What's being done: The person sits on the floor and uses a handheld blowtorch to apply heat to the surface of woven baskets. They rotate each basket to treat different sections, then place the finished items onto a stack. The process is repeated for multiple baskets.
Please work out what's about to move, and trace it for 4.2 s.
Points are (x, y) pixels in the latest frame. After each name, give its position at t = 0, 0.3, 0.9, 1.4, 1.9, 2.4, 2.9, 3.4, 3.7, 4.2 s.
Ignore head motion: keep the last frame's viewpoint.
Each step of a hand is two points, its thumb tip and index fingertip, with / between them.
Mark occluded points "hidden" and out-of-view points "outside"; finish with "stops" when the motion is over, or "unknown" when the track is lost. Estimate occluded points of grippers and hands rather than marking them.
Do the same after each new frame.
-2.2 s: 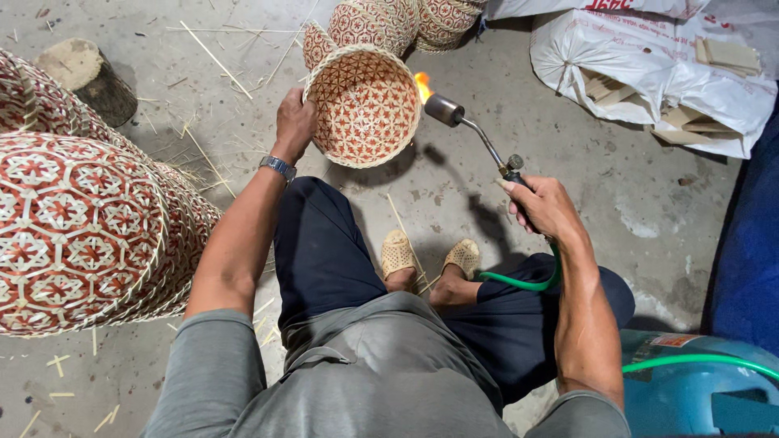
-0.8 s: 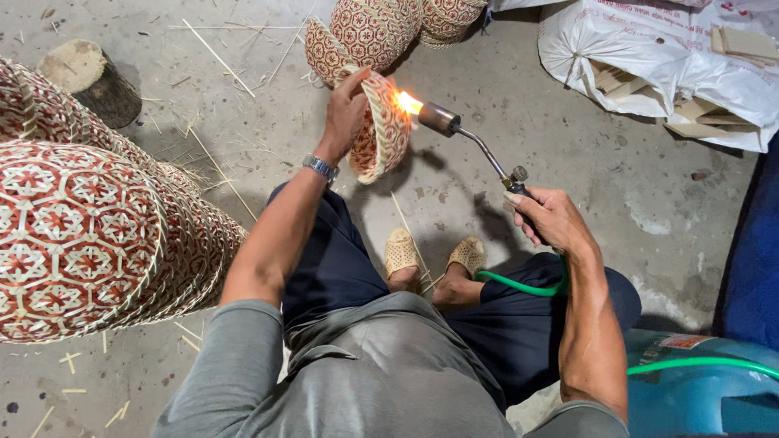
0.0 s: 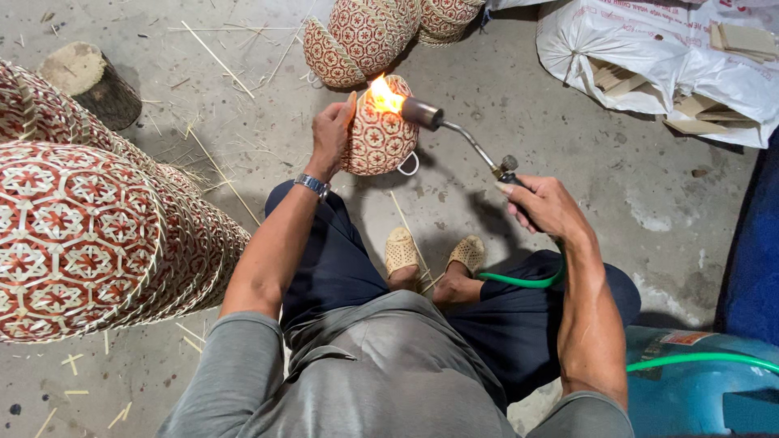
small red and cream woven basket: (379, 127) (370, 122) (352, 101) (346, 84) (341, 75) (341, 75) (335, 66) (347, 88) (342, 78) (342, 70)
handheld blowtorch with green hose: (482, 151) (494, 147) (493, 142) (487, 138) (463, 166) (482, 145) (484, 145) (486, 122) (506, 119) (462, 159)
left hand: (349, 105)/(357, 109) (326, 100)/(332, 107) (284, 94)/(300, 89) (294, 107)/(310, 92) (290, 106)/(302, 94) (275, 87)/(287, 86) (276, 67)/(289, 73) (287, 71)/(296, 81) (267, 79)/(285, 66) (298, 86)/(306, 81)
right hand: (506, 186)/(512, 209) (519, 187)/(526, 212) (523, 185)/(528, 209) (510, 183)/(514, 206) (494, 200)/(498, 222) (506, 193)/(504, 210) (509, 190)/(511, 210) (519, 163)/(526, 187) (531, 161)/(538, 186) (495, 191)/(502, 211)

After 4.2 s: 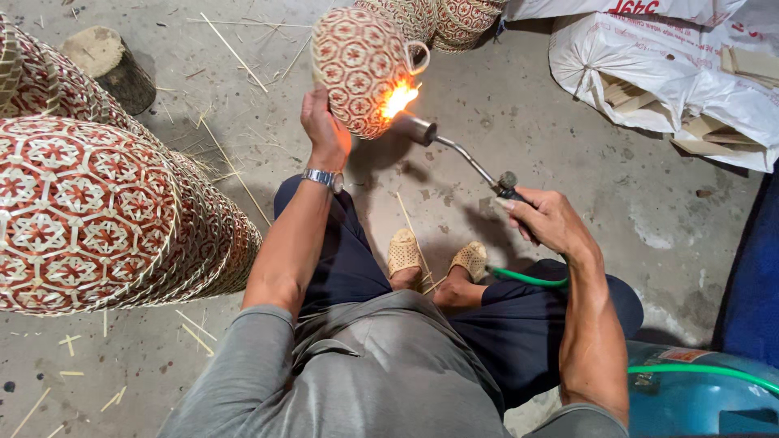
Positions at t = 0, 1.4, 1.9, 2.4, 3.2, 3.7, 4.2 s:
small red and cream woven basket: (362, 73) (354, 72) (380, 85) (371, 95) (382, 94) (377, 96) (388, 36)
handheld blowtorch with green hose: (476, 165) (489, 154) (473, 145) (492, 145) (479, 111) (521, 113) (532, 104)
left hand: (318, 86)/(326, 82) (297, 88)/(314, 73) (332, 96)/(352, 101) (325, 103)/(333, 103) (340, 99)/(348, 97) (323, 90)/(333, 90) (365, 72)/(351, 51)
right hand: (507, 199)/(513, 219) (524, 189)/(533, 211) (507, 176)/(514, 196) (524, 180)/(532, 203) (515, 153)/(526, 174) (546, 155)/(555, 181) (541, 148)/(541, 170)

